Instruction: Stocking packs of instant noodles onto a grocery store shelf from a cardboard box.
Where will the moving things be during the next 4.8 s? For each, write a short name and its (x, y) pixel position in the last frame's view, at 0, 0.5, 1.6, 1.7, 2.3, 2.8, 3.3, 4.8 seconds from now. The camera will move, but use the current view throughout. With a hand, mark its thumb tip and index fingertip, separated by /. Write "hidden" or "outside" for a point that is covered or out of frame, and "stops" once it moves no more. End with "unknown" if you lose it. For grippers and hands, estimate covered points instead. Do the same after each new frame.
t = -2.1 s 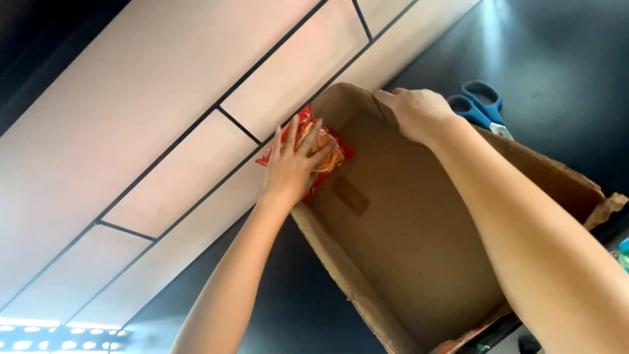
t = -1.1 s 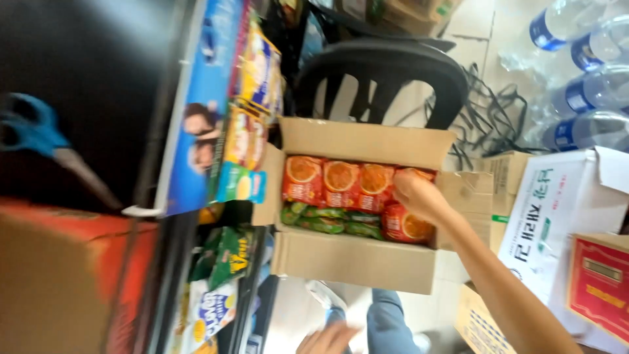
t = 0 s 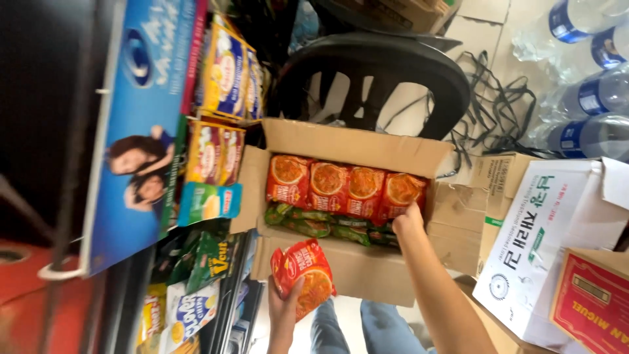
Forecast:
red noodle pack: (303, 275) (291, 347) outside outside outside outside stops
red noodle pack: (403, 194) (403, 224) outside outside outside outside stops
red noodle pack: (365, 191) (365, 191) (365, 191) (365, 191) (365, 191) (365, 191) (365, 191) (322, 307)
red noodle pack: (327, 187) (327, 187) (327, 187) (327, 187) (327, 187) (327, 187) (327, 187) (376, 227)
left hand: (299, 278)/(287, 268) (298, 313)/(289, 297) outside outside outside outside (337, 295)/(335, 285) (307, 320)/(298, 304)
right hand: (407, 193)/(400, 191) (415, 226)/(410, 220) outside outside outside outside (381, 225)/(391, 216) (381, 221)/(379, 219)

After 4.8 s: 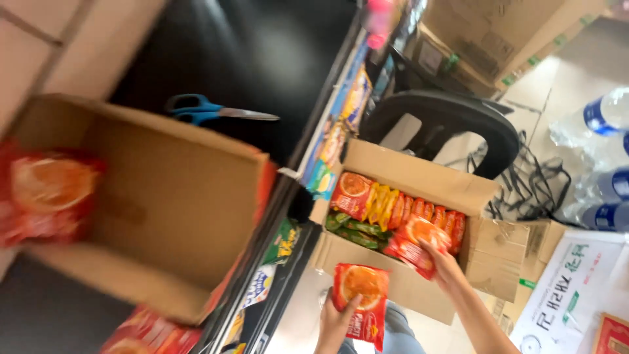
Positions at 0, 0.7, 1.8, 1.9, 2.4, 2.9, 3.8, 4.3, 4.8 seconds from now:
red noodle pack: (360, 300) outside hidden hidden hidden hidden hidden hidden outside
red noodle pack: (419, 245) (165, 297) outside stops
red noodle pack: (351, 194) (351, 194) (351, 194) (351, 194) (351, 194) (350, 197) (353, 262) (348, 290) outside
orange noodle pack: (458, 231) (458, 231) (458, 231) (458, 231) (458, 231) (458, 231) (439, 247) (443, 249) (388, 277)
left hand: (357, 295)/(345, 286) outside outside/(161, 348) outside/(236, 344) (345, 214)/(334, 213) (347, 203)/(336, 201) (349, 267)/(338, 257) (342, 293)/(338, 282) outside/(273, 338)
right hand: (423, 241)/(420, 241) (189, 298)/(187, 257) outside outside (433, 282)/(428, 277) (428, 273)/(427, 270) (441, 250)/(441, 254) (449, 255)/(458, 254) (415, 276)/(408, 262)

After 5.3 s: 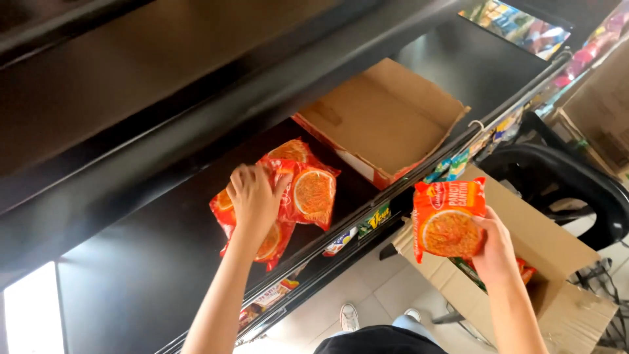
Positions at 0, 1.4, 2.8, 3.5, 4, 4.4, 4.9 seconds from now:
shallow cardboard tray: (383, 120) (390, 127) (330, 152) stops
red noodle pack: (305, 194) (239, 211) stops
orange noodle pack: (449, 218) (467, 222) (428, 116) stops
dark green noodle pack: (489, 298) (489, 298) (489, 298) (489, 298) (495, 286) (458, 242) (454, 266)
dark green noodle pack: (499, 287) (499, 287) (499, 287) (499, 287) (478, 302) (463, 313) (511, 291)
left hand: (288, 177)/(264, 165) (339, 159)/(342, 154) (460, 265)/(471, 257) (469, 295)/(470, 293) (500, 289)/(503, 251) (463, 246)/(452, 236) (457, 264)/(450, 252)
right hand: (478, 220)/(469, 204) (501, 226)/(493, 210) (491, 136)/(486, 129) (494, 317)/(494, 311) (508, 297)/(509, 283) (474, 321)/(474, 317) (532, 300)/(528, 299)

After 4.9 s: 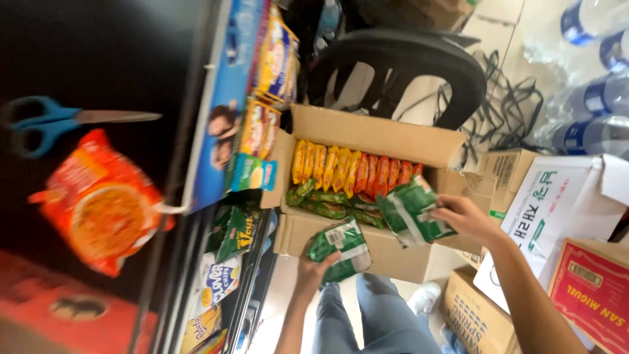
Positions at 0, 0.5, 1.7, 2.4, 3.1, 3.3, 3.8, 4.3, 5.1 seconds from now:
orange noodle pack: (101, 205) (101, 205) (98, 223) (78, 252) stops
dark green noodle pack: (339, 250) (313, 277) (174, 106) (151, 73) stops
dark green noodle pack: (413, 211) (331, 263) (151, 154) (138, 137) (138, 137) (138, 137) (138, 137) (138, 137) hidden
dark green noodle pack: hidden hidden hidden hidden (366, 218) (374, 215) (351, 215) (328, 278) (105, 240)
light green noodle pack: (370, 218) (370, 218) (370, 218) (370, 218) (370, 218) (370, 218) (383, 230) (379, 229) (390, 251)
blue-handled scissors: (74, 119) (74, 119) (74, 119) (74, 119) (74, 119) (74, 119) (74, 119) (74, 119) (79, 180)
left hand: (337, 253)/(329, 233) (290, 287)/(295, 266) (174, 246)/(149, 220) (258, 329)/(243, 298) (361, 237)/(366, 231) (361, 225)/(359, 210) (351, 224)/(332, 208) (323, 295)/(304, 270) (133, 116)/(97, 125)
right hand: (432, 216)/(430, 212) (353, 274)/(350, 235) (172, 168)/(123, 123) (208, 238)/(193, 219) (383, 227)/(375, 210) (392, 222)/(378, 206) (390, 219)/(388, 215) (388, 232)/(395, 221) (429, 250)/(415, 233)

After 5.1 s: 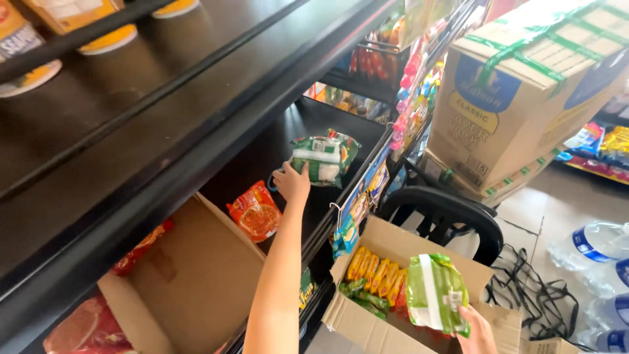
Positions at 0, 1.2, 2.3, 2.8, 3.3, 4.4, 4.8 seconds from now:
red noodle pack: (143, 248) (143, 248) (168, 224) (128, 287) outside outside outside
light green noodle pack: (436, 293) (320, 281) (352, 296) (355, 271) (335, 271) (225, 294) (239, 292)
blue-handled scissors: (277, 180) (296, 164) stops
left hand: (309, 165)/(288, 165) (225, 290)/(222, 272) (170, 228)/(151, 195) (139, 308)/(116, 256) outside outside outside
right hand: (466, 307)/(454, 298) (355, 287)/(342, 282) (375, 320)/(372, 288) (370, 304)/(371, 278) (353, 302)/(350, 277) (253, 308)/(236, 291) (368, 317)/(361, 308)

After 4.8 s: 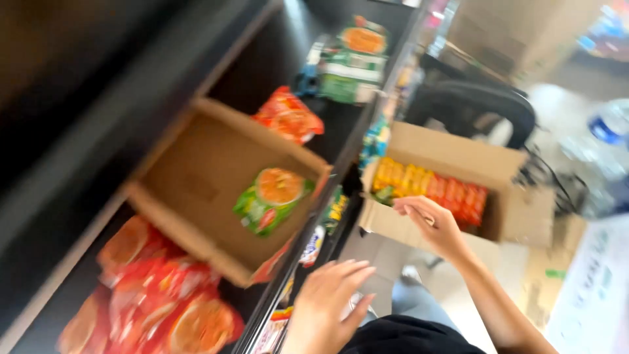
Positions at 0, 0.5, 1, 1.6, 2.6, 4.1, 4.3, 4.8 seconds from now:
light green noodle pack: hidden (387, 201) (387, 201) (395, 210) (409, 205) (253, 182) stops
pair of light green noodle packs: hidden (412, 210) (412, 210) (413, 214) (490, 188) (282, 158) (262, 143) (262, 143)
left hand: (368, 301)/(368, 270) (431, 262)/(429, 251) (386, 222)/(382, 207) (385, 217)/(383, 214) (393, 211)/(378, 199) (301, 208)/(317, 182) (303, 208)/(312, 184) (335, 183)/(327, 166)
right hand: (407, 213)/(398, 207) (471, 257)/(467, 253) (442, 241)/(442, 231) (412, 238)/(414, 221) (503, 213)/(480, 203) (351, 193)/(347, 183) (350, 191)/(346, 182) (375, 201)/(364, 182)

